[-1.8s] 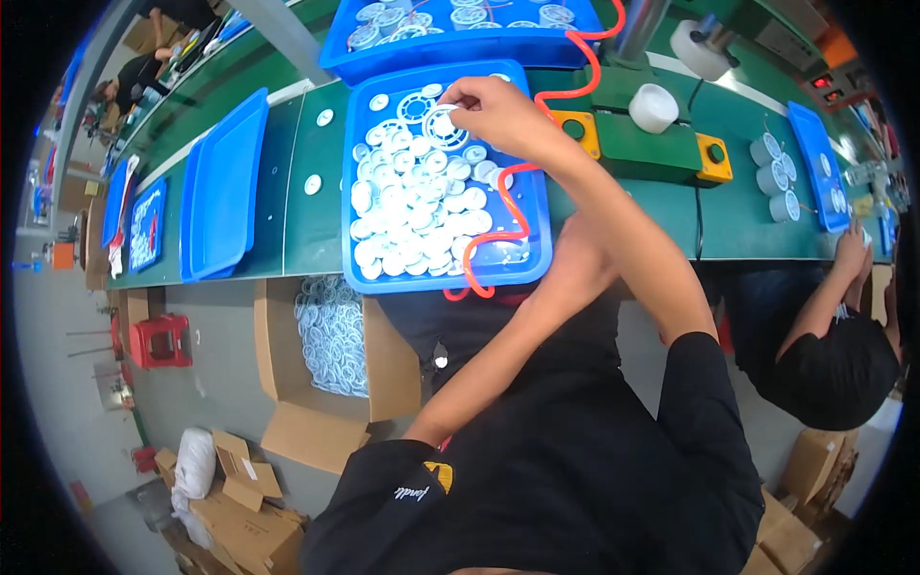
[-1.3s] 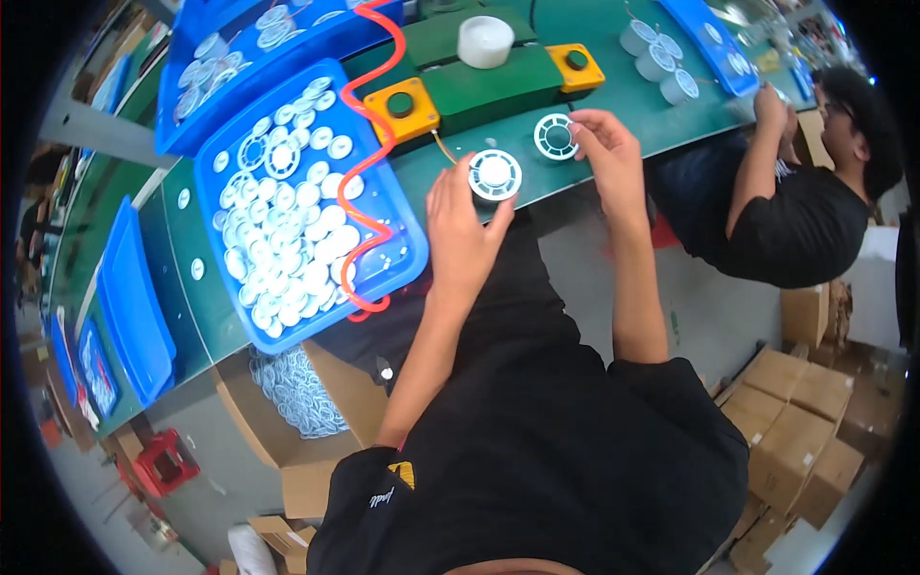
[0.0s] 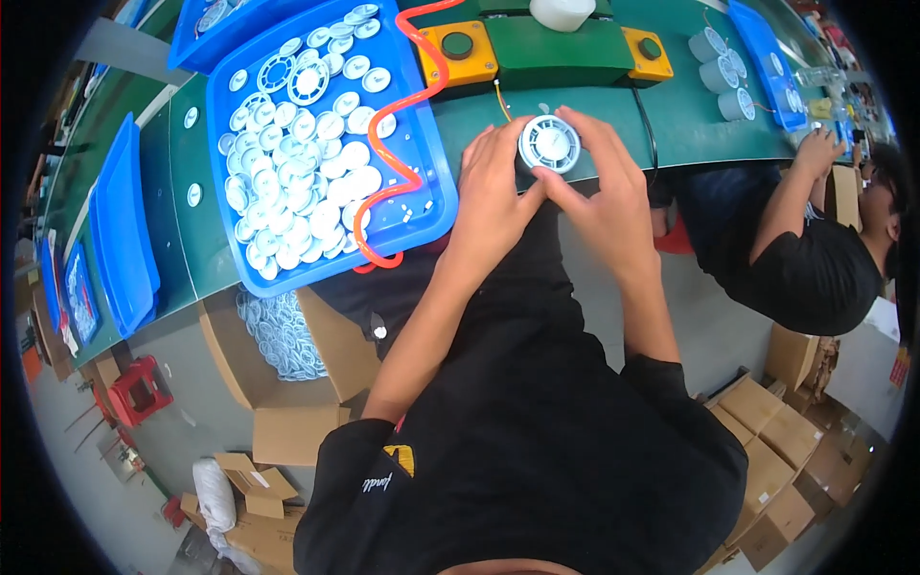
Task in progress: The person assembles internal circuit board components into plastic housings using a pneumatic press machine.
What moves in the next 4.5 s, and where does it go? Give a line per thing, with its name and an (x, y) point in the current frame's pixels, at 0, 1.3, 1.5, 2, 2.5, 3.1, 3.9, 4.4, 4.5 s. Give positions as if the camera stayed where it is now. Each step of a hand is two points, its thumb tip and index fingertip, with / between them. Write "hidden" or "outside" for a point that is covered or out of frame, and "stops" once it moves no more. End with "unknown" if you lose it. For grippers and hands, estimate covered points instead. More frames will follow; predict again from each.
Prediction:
white cylindrical plastic housing with wire: (548, 148) outside outside outside outside outside outside outside outside
white spoked plastic ring cover: (551, 144) outside outside outside outside outside outside outside outside
left hand: (546, 179)/(531, 122) (587, 11)/outside (598, 13)/outside (566, 45)/outside (523, 123)/(496, 76) (569, 163)/(549, 159) (562, 175)/(550, 175) (562, 179)/(548, 181) (560, 179)/(545, 182)
right hand: (541, 172)/(563, 111) (555, 10)/outside (567, 7)/outside (570, 4)/outside (630, 68)/(644, 51) (636, 62)/(639, 46) outside outside outside

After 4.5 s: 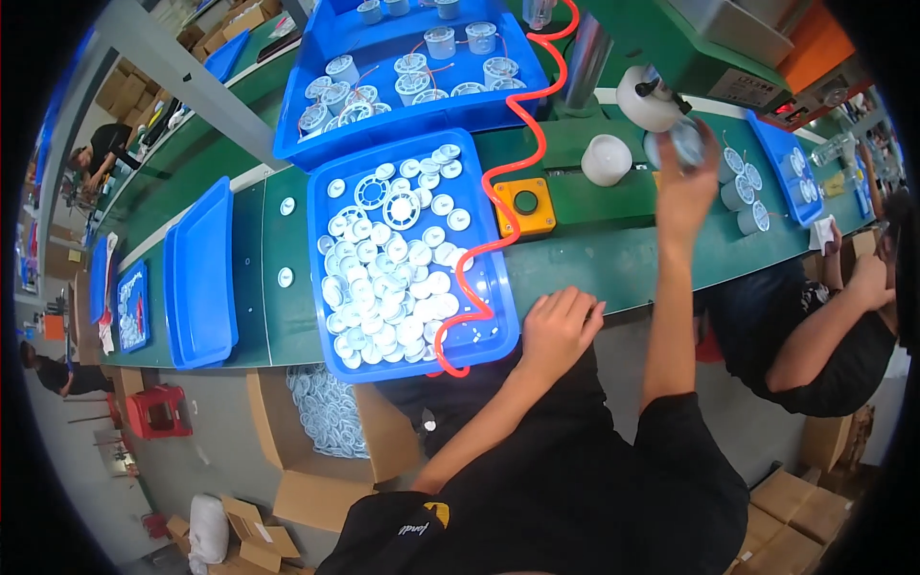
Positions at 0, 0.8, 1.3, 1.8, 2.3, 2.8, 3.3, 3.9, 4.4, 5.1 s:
white cylindrical plastic housing with wire: (676, 147) (791, 327) (791, 327) (791, 327) (791, 327) (791, 327) (791, 327) hidden hidden hidden
white spoked plastic ring cover: (687, 142) (727, 234) (727, 234) hidden hidden hidden hidden hidden hidden hidden
white cylindrical plastic housing with wire: (753, 218) (764, 238) (589, 281) (587, 290) (600, 287) (589, 270) (601, 290) (612, 275) (607, 288) (588, 283)
small white round disc: hidden (462, 257) (462, 257) (462, 257) (466, 254) (543, 256) (596, 283) hidden hidden (588, 281)
white spoked plastic ring cover: (401, 208) (401, 208) (401, 208) (401, 208) (401, 208) (401, 208) (401, 208) (401, 208) (415, 220) (635, 264)
left hand: (600, 307)/(588, 310) (592, 303)/(585, 295) (587, 306)/(577, 254) (584, 316)/(585, 263) (601, 304)/(592, 258) (596, 305)/(585, 264) (600, 308)/(590, 267) (620, 299)/(595, 252) (611, 301)/(585, 259) (599, 301)/(575, 265)
right hand: (660, 130)/(691, 120) (753, 233)/(771, 237) (583, 294)/(580, 254) (602, 233)/(593, 234) (500, 278)/(484, 254) (546, 271)/(546, 246) (602, 300)/(607, 285) (443, 172)/(428, 161) (433, 199)/(424, 186) (632, 271)/(642, 251)

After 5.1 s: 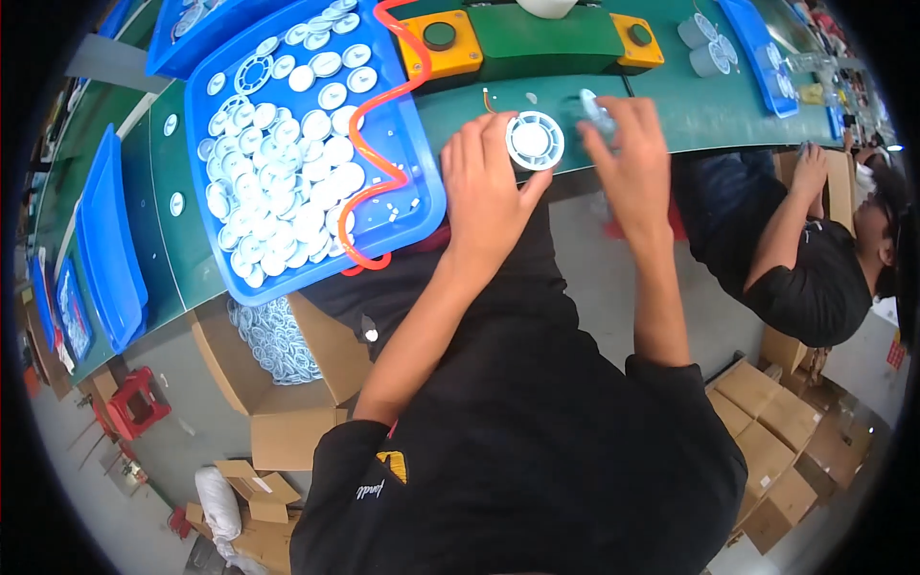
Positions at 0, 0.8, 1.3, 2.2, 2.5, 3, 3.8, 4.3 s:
white cylindrical plastic housing with wire: (532, 142) (532, 145) (533, 145) (535, 146) (537, 148) (532, 150) outside outside
white spoked plastic ring cover: (595, 114) (580, 108) (583, 102) (536, 142) (538, 144) (533, 147) outside outside
left hand: (548, 165)/(513, 119) (544, 171)/(508, 121) (536, 174)/(510, 121) (534, 179)/(521, 120) (535, 181)/(520, 122) (547, 177)/(508, 125) (594, 13)/outside outside
right hand: (589, 128)/(600, 104) (577, 126)/(597, 81) (573, 120)/(604, 86) (534, 176)/(548, 117) (536, 178)/(551, 120) (525, 174)/(537, 122) outside outside

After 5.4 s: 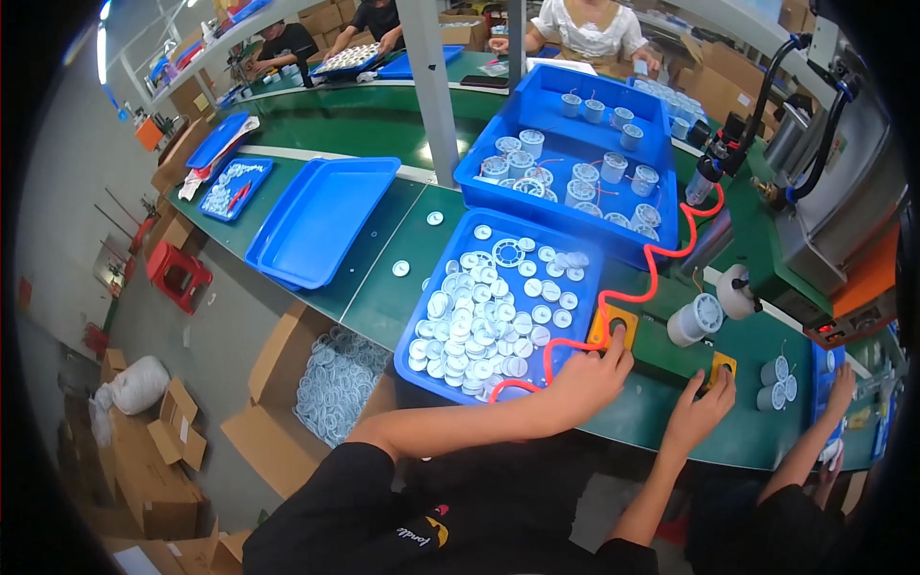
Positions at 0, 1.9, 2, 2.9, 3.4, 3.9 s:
white cylindrical plastic housing with wire: (772, 395) (633, 413) (636, 415) (635, 418) (637, 419) hidden
small white round disc: (542, 313) (542, 313) (542, 313) (542, 313) (560, 325) (582, 339)
left hand: (614, 389)/(620, 354) (628, 431)/(639, 385) (628, 433)/(641, 385) (623, 435)/(644, 395) (631, 440)/(640, 396) (638, 435)/(640, 389)
right hand: (705, 372)/(722, 367) (647, 401)/(647, 398) (647, 400)/(647, 398) (654, 371)/(651, 380) (545, 335)/(541, 323) (569, 353)/(591, 331)

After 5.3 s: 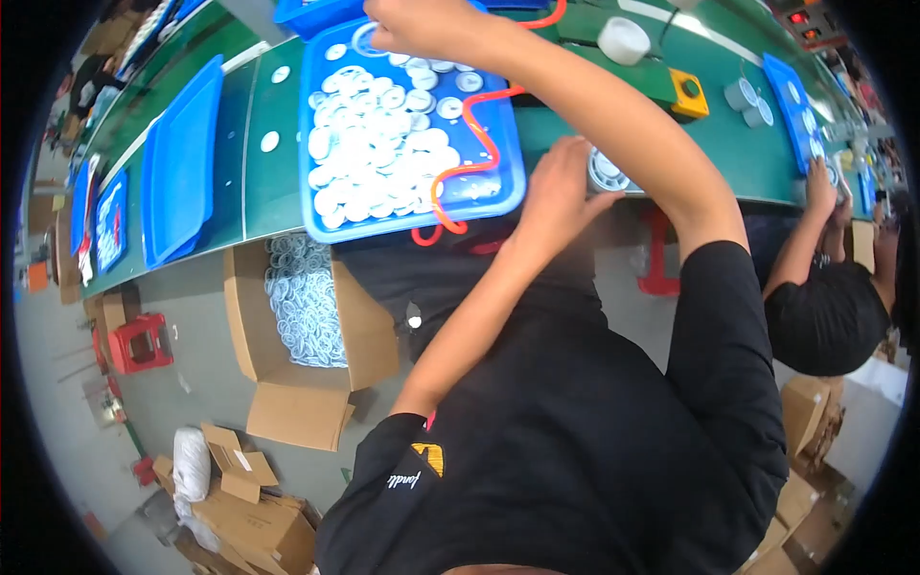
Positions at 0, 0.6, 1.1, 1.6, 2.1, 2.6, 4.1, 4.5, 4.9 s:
white cylindrical plastic housing with wire: (608, 168) (604, 169) (600, 165) (602, 160) (604, 163) (659, 61) (639, 30) stops
small white round disc: (608, 164) (603, 171) (598, 168) (602, 164) (604, 166) (652, 59) hidden hidden hidden
white spoked plastic ring cover: (371, 40) (637, 149) (646, 148) (602, 162) (605, 163) (658, 58) (649, 21) stops
left hand: (614, 194)/(596, 140) (614, 195)/(590, 149) (610, 189)/(584, 142) (597, 191)/(586, 140) (612, 194)/(588, 139) (663, 93)/(643, 32) (574, 134)/(553, 82) (561, 149)/(553, 99) (597, 179)/(591, 131)
right hand: (378, 37)/(376, 19) (641, 181)/(639, 186) (637, 168)/(655, 126) (599, 187)/(609, 138) (599, 193)/(602, 141) (642, 83)/(662, 43) (669, 93)/(682, 84) (676, 104)/(687, 92) (720, 93)/(723, 92)

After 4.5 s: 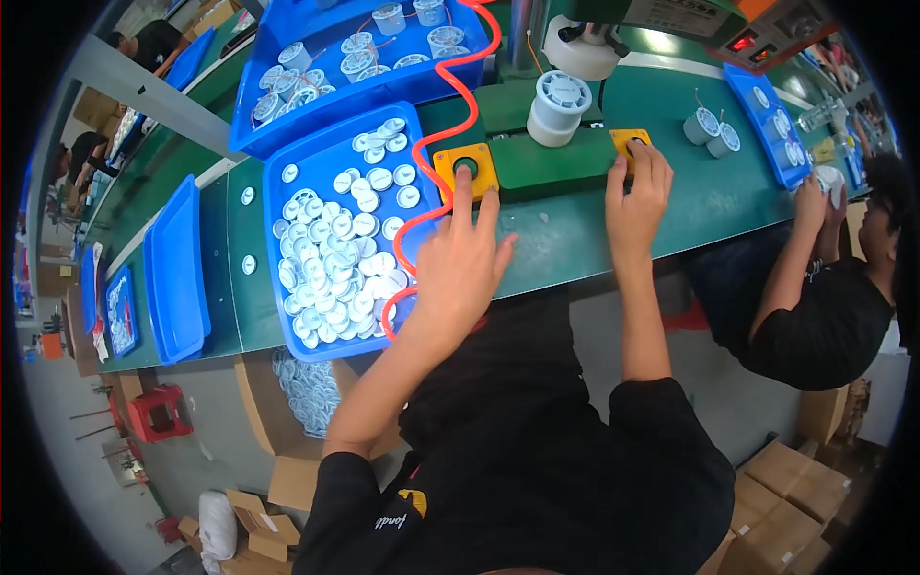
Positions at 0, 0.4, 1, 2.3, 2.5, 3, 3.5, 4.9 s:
white cylindrical plastic housing with wire: (700, 126) (700, 126) (707, 137) (545, 258) (547, 258) (563, 240) hidden (559, 250)
left hand: (502, 243)/(485, 197) (536, 272)/(524, 226) (600, 350)/(600, 312) (562, 280)/(523, 223) (559, 281)/(535, 229) (561, 268)/(550, 224) (566, 260)/(532, 210) (571, 266)/(542, 213)
right hand: (621, 160)/(631, 144) (670, 131)/(673, 129) (706, 142)/(717, 137) (526, 207)/(531, 210) (532, 193)/(535, 195) (404, 192)/(388, 176) (438, 217)/(413, 200) (319, 197)/(320, 181)

